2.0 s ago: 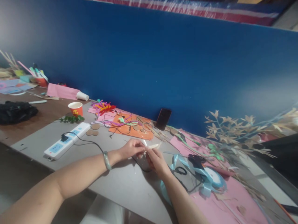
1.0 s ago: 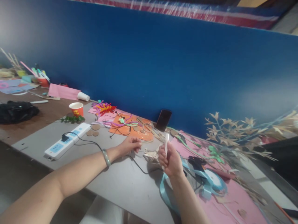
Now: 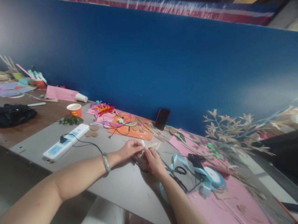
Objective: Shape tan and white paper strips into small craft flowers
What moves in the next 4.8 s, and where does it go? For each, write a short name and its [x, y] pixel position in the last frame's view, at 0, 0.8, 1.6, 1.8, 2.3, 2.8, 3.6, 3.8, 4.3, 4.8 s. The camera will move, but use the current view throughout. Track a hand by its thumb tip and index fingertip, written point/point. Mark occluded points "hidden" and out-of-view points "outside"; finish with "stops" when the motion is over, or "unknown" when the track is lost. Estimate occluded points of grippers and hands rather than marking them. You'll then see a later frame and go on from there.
white pen-like stick: [143, 144] [143, 144] [143, 144] [143, 144] [144, 144] [147, 145] [155, 144] [144, 144] [147, 147] [161, 144]
right hand: [145, 146]/[145, 155] [145, 146]/[145, 154] [146, 147]/[146, 155] [146, 146]/[146, 155] [146, 146]/[147, 154] [149, 146]/[150, 157] [157, 141]/[155, 151] [144, 148]/[146, 154] [148, 147]/[147, 155] [160, 142]/[160, 150]

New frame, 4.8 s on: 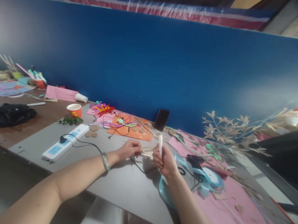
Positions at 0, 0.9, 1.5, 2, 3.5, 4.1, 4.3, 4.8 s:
white pen-like stick: [161, 144] [144, 145] [157, 145] [143, 145] [154, 143] [142, 146] [142, 145] [163, 139]
right hand: [159, 143]/[159, 151] [146, 147]/[148, 158] [159, 141]/[157, 151] [145, 147]/[145, 158] [155, 143]/[156, 155] [143, 148]/[144, 158] [145, 147]/[145, 158] [163, 140]/[162, 150]

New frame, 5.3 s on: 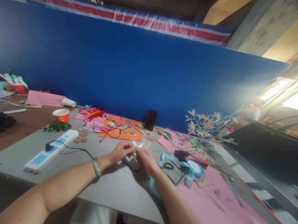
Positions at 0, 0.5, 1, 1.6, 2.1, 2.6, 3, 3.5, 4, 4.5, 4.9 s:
white pen-like stick: [135, 144] [164, 134] [152, 141] [151, 139] [193, 150] [207, 182] [207, 170] [147, 144] [147, 143] [147, 150] [151, 147]
tan paper strip: [139, 146] [137, 147] [136, 152] [139, 149] [136, 151] [135, 153] [135, 154] [138, 148] stops
left hand: [135, 150]/[133, 154] [132, 150]/[129, 154] [133, 154]/[130, 158] [133, 152]/[132, 157] [133, 152]/[130, 155] [133, 163]/[132, 164] [135, 168]/[134, 166] [141, 150]/[138, 153] [135, 146]/[135, 150] [136, 150]/[134, 152] [138, 152]/[135, 155]
right hand: [137, 146]/[138, 156] [160, 136]/[160, 143] [149, 147]/[151, 147] [152, 148]/[151, 149] [191, 157]/[188, 158] [211, 191]/[210, 191] [202, 179]/[203, 181] [139, 151]/[143, 154] [141, 147]/[145, 153] [142, 151]/[140, 153] [141, 151]/[141, 150]

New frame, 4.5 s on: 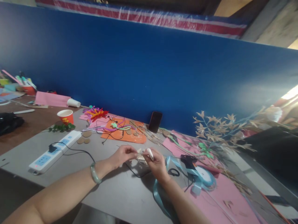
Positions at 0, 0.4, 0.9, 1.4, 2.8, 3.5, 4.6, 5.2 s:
white pen-like stick: [150, 154] [154, 151] [152, 151] [150, 153] [152, 146] [137, 152] [163, 145] [137, 153]
tan paper strip: [140, 152] [140, 153] [140, 153] [139, 153] [141, 149] [146, 153] [142, 154] [145, 156]
left hand: [139, 154]/[137, 156] [140, 156]/[137, 159] [139, 152]/[139, 162] [140, 157]/[135, 162] [137, 150]/[134, 154] [140, 156]/[136, 161] [139, 157]/[134, 160] [140, 159]/[137, 163]
right hand: [144, 155]/[143, 157] [143, 155]/[144, 154] [144, 153]/[144, 159] [141, 156]/[143, 162] [149, 148]/[148, 155] [139, 155]/[138, 161] [162, 141]/[159, 152] [139, 157]/[139, 165]

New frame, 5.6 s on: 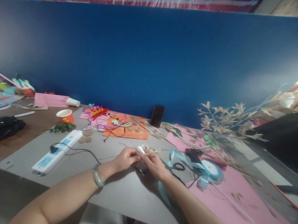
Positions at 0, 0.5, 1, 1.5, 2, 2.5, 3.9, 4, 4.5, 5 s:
white pen-like stick: [141, 150] [142, 150] [150, 148] [150, 147] [158, 144] [158, 144] [145, 144] [141, 145] [140, 149] [141, 149]
tan paper strip: [150, 152] [150, 153] [149, 153] [144, 155] [145, 154] [145, 153] [141, 148] [141, 149] [146, 152] [147, 152]
left hand: [143, 157]/[139, 161] [143, 154]/[142, 157] [144, 154]/[142, 159] [145, 158]/[142, 162] [143, 154]/[141, 159] [143, 154]/[139, 154] [139, 146]/[139, 150] [139, 147]/[139, 151] [142, 149]/[140, 155] [142, 151]/[140, 155]
right hand: [141, 154]/[140, 164] [141, 152]/[140, 165] [142, 154]/[144, 156] [145, 151]/[149, 162] [149, 146]/[152, 152] [151, 145]/[154, 153] [147, 148]/[148, 153] [143, 151]/[144, 155] [140, 152]/[141, 158] [141, 151]/[144, 159]

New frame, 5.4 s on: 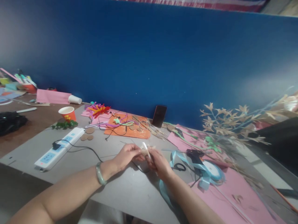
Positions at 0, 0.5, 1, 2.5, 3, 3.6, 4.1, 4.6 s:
white pen-like stick: [146, 149] [167, 142] [142, 148] [141, 147] [147, 146] [141, 147] [153, 148] [143, 147]
left hand: [144, 149]/[141, 153] [140, 145]/[138, 148] [144, 149]/[141, 153] stops
right hand: [149, 146]/[150, 155] [166, 139]/[162, 145] [143, 151]/[144, 159] [141, 151]/[144, 158] [149, 146]/[152, 156] [142, 150]/[144, 160] [153, 146]/[155, 155] [142, 151]/[144, 158]

